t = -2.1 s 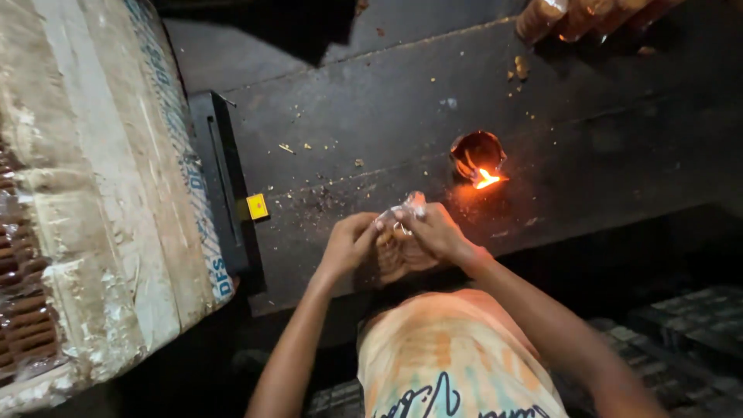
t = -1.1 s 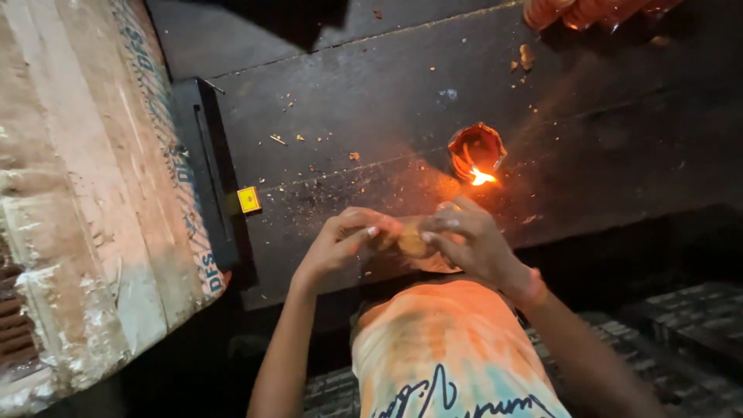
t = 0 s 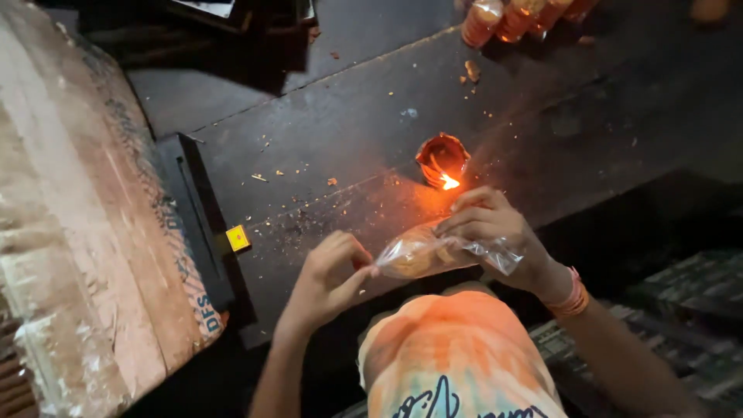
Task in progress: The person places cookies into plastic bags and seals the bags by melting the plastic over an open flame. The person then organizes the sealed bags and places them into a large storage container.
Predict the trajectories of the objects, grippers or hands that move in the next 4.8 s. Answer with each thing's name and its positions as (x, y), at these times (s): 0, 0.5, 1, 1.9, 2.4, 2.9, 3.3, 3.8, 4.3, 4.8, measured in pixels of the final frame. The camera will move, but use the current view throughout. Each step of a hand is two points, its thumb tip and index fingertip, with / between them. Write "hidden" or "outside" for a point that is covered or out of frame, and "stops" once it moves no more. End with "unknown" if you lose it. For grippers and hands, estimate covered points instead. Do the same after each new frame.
clear plastic bag of cookies: (425, 252) (458, 251) (446, 248) (445, 250) (500, 212) (462, 242) (402, 256) (392, 272) (394, 277) (405, 274)
left hand: (392, 281)/(378, 261) (414, 225)/(422, 237) (405, 224)/(409, 238) (417, 241)/(416, 251) (490, 239)/(493, 200) (440, 256)/(429, 219) (392, 266)/(372, 234) (385, 239)/(387, 245) (359, 237)/(369, 240) (378, 259)/(391, 263)
right hand: (448, 244)/(441, 235) (468, 205)/(469, 219) (457, 197)/(461, 201) (465, 238)/(466, 237) (508, 203)/(519, 212) (490, 236)/(491, 238) (404, 247)/(409, 244) (408, 252)/(403, 234) (389, 240)/(392, 237) (444, 234)/(433, 226)

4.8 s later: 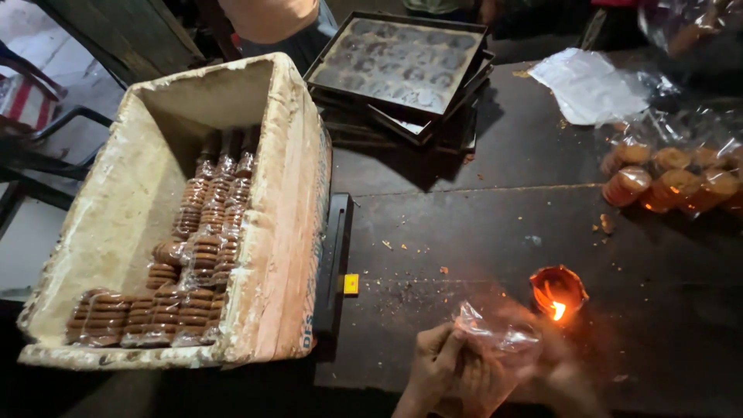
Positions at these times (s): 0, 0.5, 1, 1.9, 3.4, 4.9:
clear plastic bag of cookies: (482, 366) (482, 397) (461, 333) (495, 344) (464, 328) (431, 283)
clear plastic bag of cookies: (627, 174) (627, 174) (627, 174) (627, 174) (627, 174) (671, 121)
left hand: (463, 332)/(472, 343) (490, 356)/(504, 355) (470, 359)/(466, 315) (501, 322)/(503, 322) (466, 319)/(458, 303) (611, 135)/(599, 141)
right hand: (530, 349)/(521, 339) (488, 399)/(480, 380) (481, 303)/(468, 310) (498, 337)/(500, 335) (590, 358)/(588, 349) (648, 329)/(651, 326)

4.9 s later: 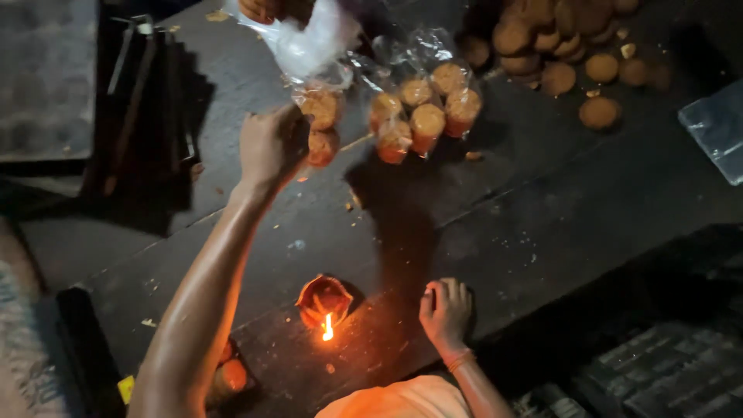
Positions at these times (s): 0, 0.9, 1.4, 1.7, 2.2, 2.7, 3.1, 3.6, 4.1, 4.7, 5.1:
clear plastic bag of cookies: (319, 123) outside outside outside outside (307, 387) (312, 413) outside outside outside (350, 406)
left hand: (307, 120)/(298, 130) outside outside outside outside (280, 362)/(288, 364) (287, 382)/(299, 388) outside outside outside (317, 369)/(330, 381)
right hand: (429, 290)/(430, 287) outside outside outside outside (302, 341)/(308, 352) (316, 370)/(322, 373) outside outside outside (355, 355)/(364, 369)

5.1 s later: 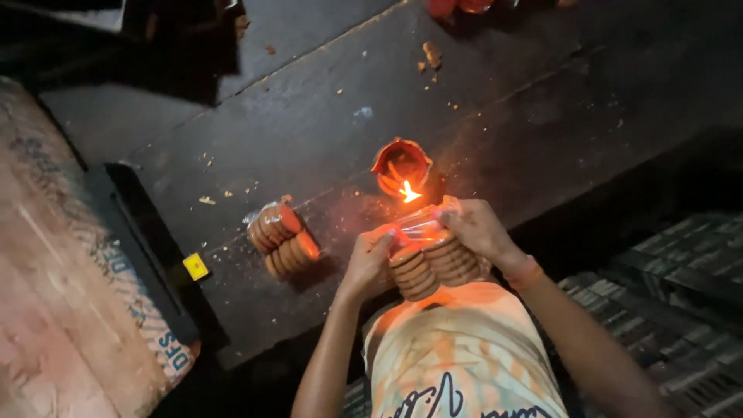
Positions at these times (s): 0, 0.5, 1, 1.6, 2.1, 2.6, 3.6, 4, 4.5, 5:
clear plastic bag of cookies: (432, 260) (423, 244) (420, 243) (429, 260) (470, 218) (458, 225) (398, 264) (404, 279) (418, 296) (390, 307)
left hand: (394, 231)/(405, 243) (383, 221)/(392, 238) (395, 239)/(388, 247) (412, 258)/(387, 263) (479, 249)/(471, 208) (436, 245)/(424, 208) (381, 231)/(391, 237) (383, 240)/(396, 246) (397, 256)/(408, 261) (393, 264)/(398, 255)
right hand: (438, 213)/(445, 228) (428, 193)/(433, 198) (442, 225)/(447, 216) (440, 249)/(469, 253) (486, 203)/(497, 215) (479, 207)/(496, 216) (417, 228)/(423, 232) (419, 258)/(419, 235) (467, 281)/(448, 226) (402, 308)/(384, 294)

